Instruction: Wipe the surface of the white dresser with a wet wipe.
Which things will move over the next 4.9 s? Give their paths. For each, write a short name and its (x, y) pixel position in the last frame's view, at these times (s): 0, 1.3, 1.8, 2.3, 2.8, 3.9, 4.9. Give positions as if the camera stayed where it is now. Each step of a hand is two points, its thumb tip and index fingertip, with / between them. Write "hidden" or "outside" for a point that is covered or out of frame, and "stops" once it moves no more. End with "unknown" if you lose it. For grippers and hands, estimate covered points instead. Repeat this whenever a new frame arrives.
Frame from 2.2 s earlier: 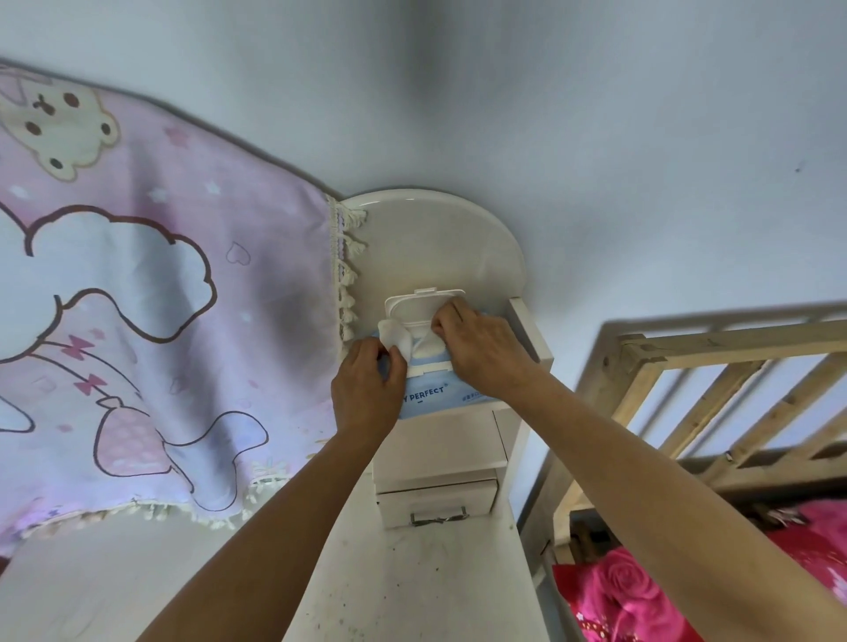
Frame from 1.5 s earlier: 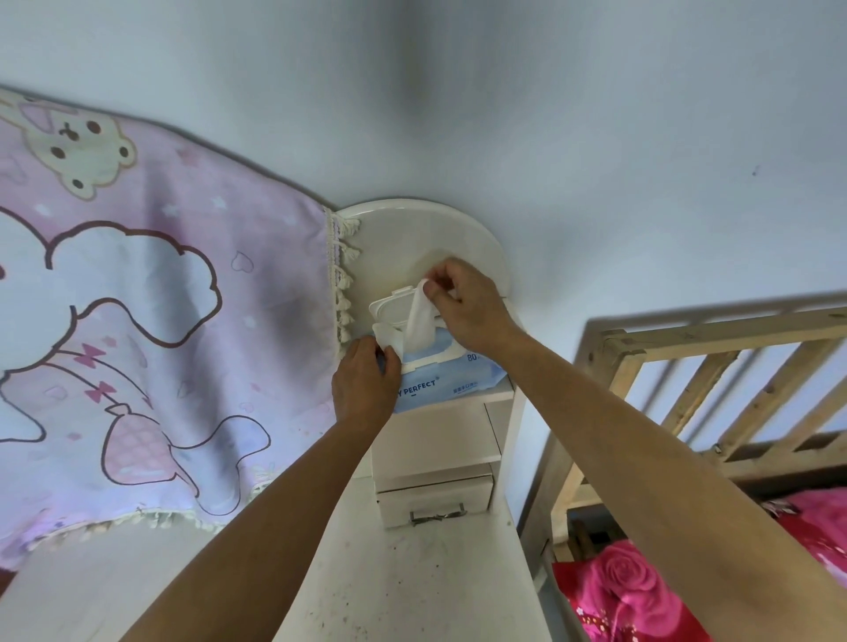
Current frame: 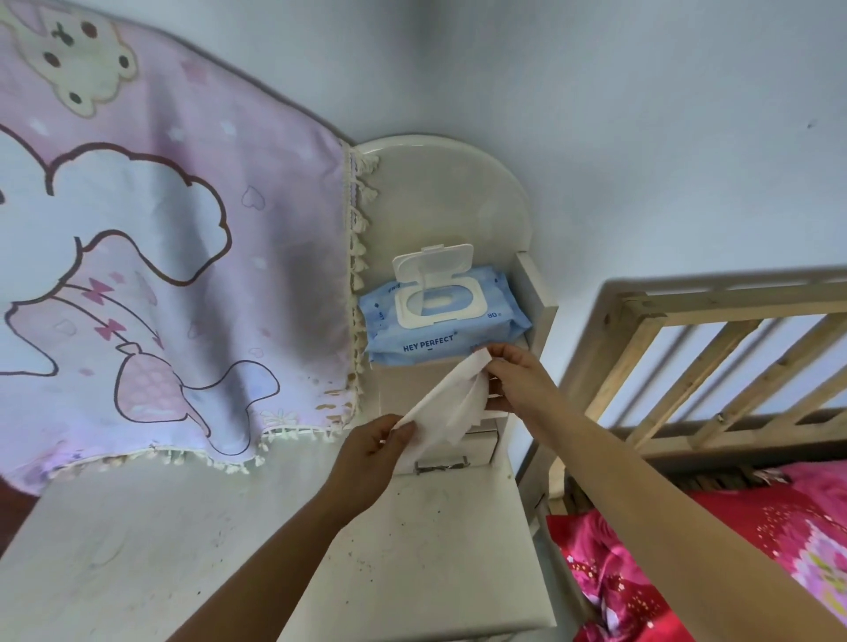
white wet wipe: (447, 404) (440, 532) (434, 564) (480, 574) (448, 538) (409, 499) (382, 508)
left hand: (408, 422)/(423, 430) (461, 513)/(463, 518) (434, 527)/(432, 531) (449, 557)/(448, 566) (395, 537)/(386, 514) (346, 531)/(361, 506) (346, 536)/(361, 504)
right hand: (481, 363)/(470, 356) (492, 549)/(480, 494) (476, 515)/(474, 512) (510, 524)/(510, 520) (484, 519)/(502, 492) (438, 504)/(421, 481) (404, 507)/(389, 487)

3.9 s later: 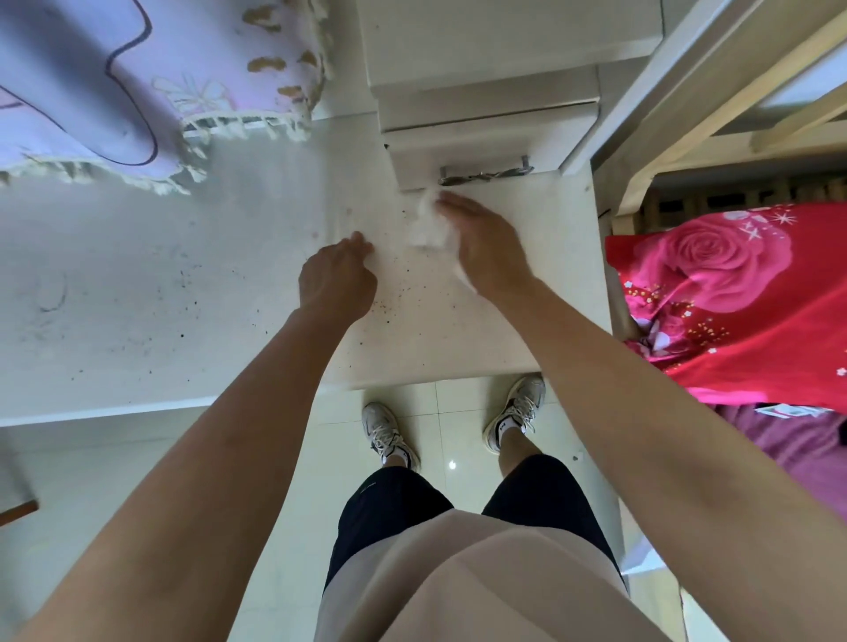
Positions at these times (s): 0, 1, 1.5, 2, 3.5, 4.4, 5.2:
white wet wipe: (431, 225) (393, 237) (425, 207) (506, 218) (373, 258) (482, 223) (350, 287)
left hand: (345, 269)/(363, 235) (346, 276)/(363, 234) (318, 283)/(336, 244) (301, 331)/(306, 292) (294, 328)/(305, 296) (296, 329)/(306, 296) (293, 347)/(284, 325)
right hand: (475, 231)/(450, 199) (426, 236)/(401, 209) (437, 249)/(423, 209) (510, 283)/(516, 239) (431, 274)/(406, 236) (489, 278)/(493, 229) (374, 334)/(368, 287)

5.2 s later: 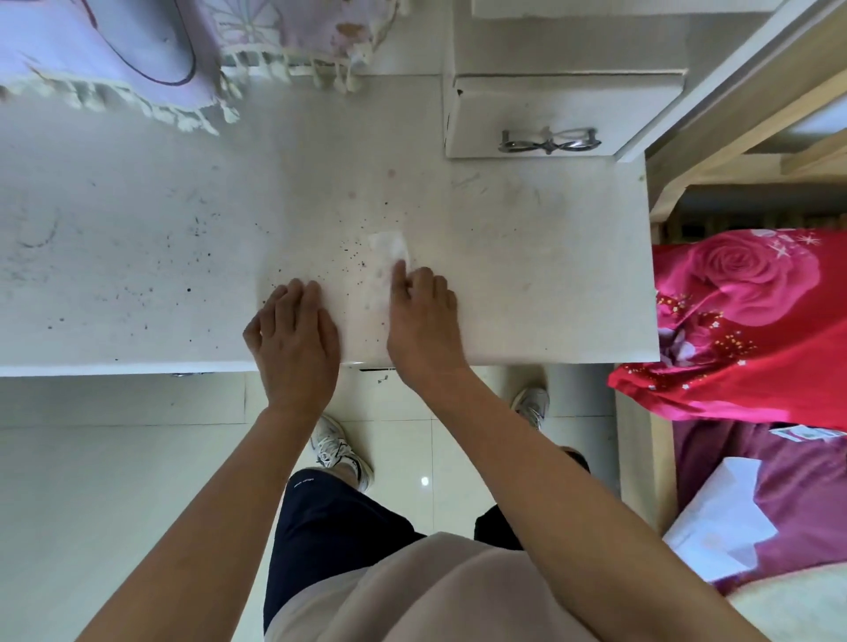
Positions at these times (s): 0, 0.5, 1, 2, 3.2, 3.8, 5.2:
white wet wipe: (389, 253) (435, 203) (490, 169) (305, 199) (298, 277) (426, 231) (224, 129)
left hand: (317, 313)/(309, 289) (319, 311)/(308, 289) (271, 290)/(274, 288) (180, 320)/(208, 291) (119, 335)/(143, 288) (123, 278)/(142, 231) (21, 236)/(31, 189)
right hand: (410, 307)/(408, 255) (438, 266)/(438, 215) (474, 228)/(483, 176) (368, 243)/(348, 180) (271, 333)/(284, 280) (395, 289)/(420, 241) (218, 192)/(222, 141)

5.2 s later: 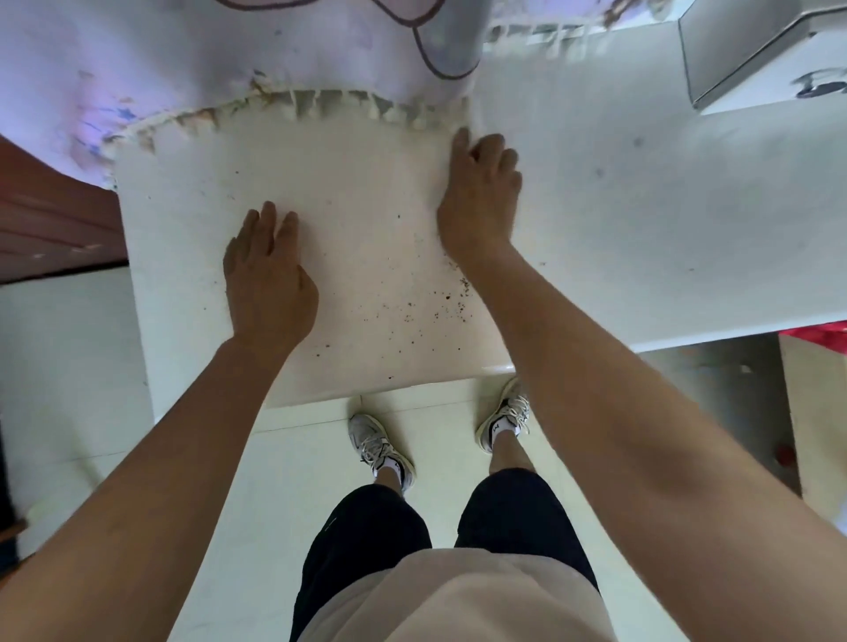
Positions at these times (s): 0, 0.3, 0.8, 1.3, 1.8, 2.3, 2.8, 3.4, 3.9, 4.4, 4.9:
white wet wipe: (470, 122) (420, 164) (324, 114) (628, 259) (314, 230) (407, 198) (494, 262) (267, 299) (367, 260) (440, 251) (184, 234)
left hand: (282, 268)/(279, 217) (258, 260)/(256, 223) (264, 263)/(258, 218) (250, 257)/(243, 216) (192, 276)/(197, 276) (170, 339)/(153, 297) (189, 343)/(155, 295) (182, 386)/(140, 348) (164, 386)/(171, 367) (151, 369)/(171, 373) (152, 360)/(146, 376)
right hand: (460, 191)/(459, 135) (472, 180)/(447, 139) (349, 184)/(327, 135) (588, 324)/(607, 279) (366, 258)/(343, 217) (411, 269)/(399, 212) (505, 302)/(503, 248) (317, 345)/(287, 293) (387, 334)/(390, 277) (442, 284)/(446, 239) (242, 274)/(202, 226)

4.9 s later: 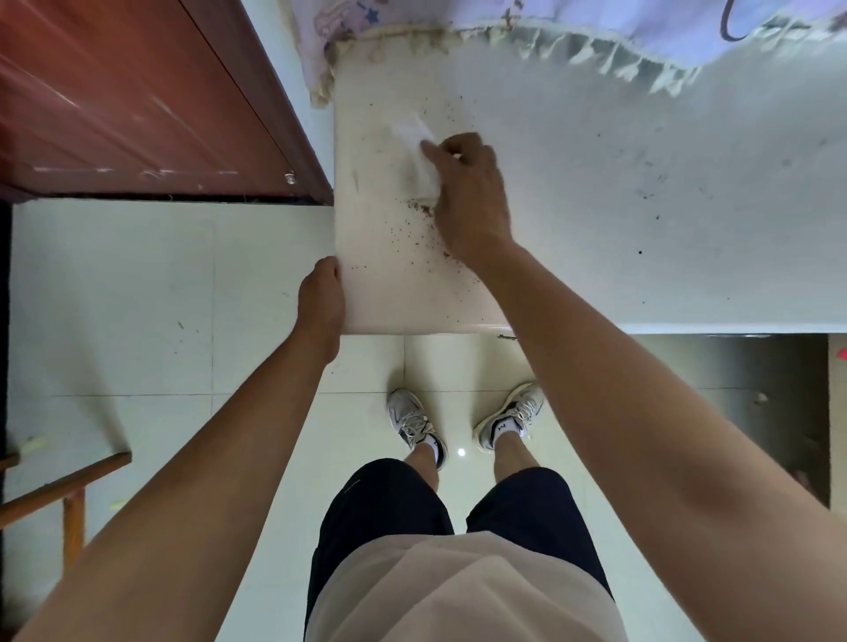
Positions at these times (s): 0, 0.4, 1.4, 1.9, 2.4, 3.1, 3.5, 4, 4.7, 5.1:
white wet wipe: (417, 143) (733, 147) (294, 144) (487, 75) (505, 98) (309, 180) (548, 192) (327, 201) (533, 266) (348, 215)
left hand: (334, 268)/(333, 281) (323, 252)/(349, 269) (326, 249)/(343, 278) (325, 249)/(343, 275) (320, 250)/(345, 272) (319, 277)/(339, 293) (317, 277)/(339, 298) (318, 277)/(348, 311) (318, 273)/(341, 295) (327, 293)/(346, 303)
right hand: (460, 193)/(435, 138) (690, 203)/(706, 177) (357, 134)/(308, 109) (515, 150)/(503, 106) (531, 155)/(500, 110) (376, 196)/(330, 171) (570, 247)/(551, 194) (387, 233)/(354, 203) (566, 332)/(554, 270) (398, 266)/(380, 233)

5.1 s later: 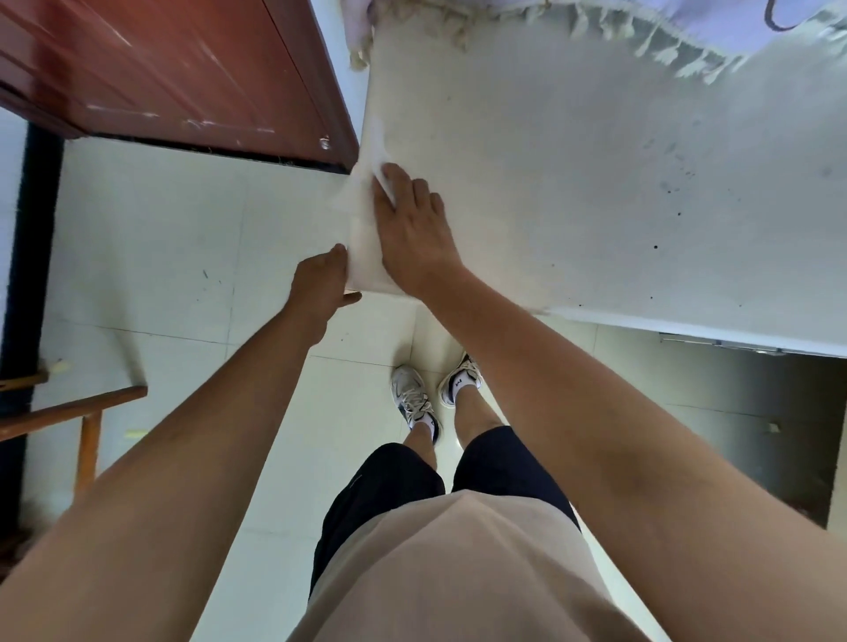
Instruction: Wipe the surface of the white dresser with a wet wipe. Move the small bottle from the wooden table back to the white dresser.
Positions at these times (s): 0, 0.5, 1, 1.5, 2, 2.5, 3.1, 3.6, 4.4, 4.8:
white wet wipe: (367, 172) (563, 210) (410, 231) (584, 159) (414, 177) (562, 90) (534, 49) (539, 160) (403, 267) (253, 79)
left hand: (339, 248)/(356, 261) (339, 271)/(353, 273) (310, 286)/(330, 260) (331, 256)/(347, 251) (323, 285)/(350, 259) (324, 284)/(349, 258) (327, 292)/(351, 259) (332, 294)/(351, 262) (306, 292)/(326, 272) outside
right hand: (408, 228)/(396, 196) (566, 259)/(576, 203) (415, 314)/(418, 258) (583, 212)/(591, 166) (450, 234)/(441, 191) (554, 147)/(565, 111) (530, 120)/(532, 77) (553, 228)/(546, 168) (442, 278)/(426, 257) (323, 127)/(294, 87)

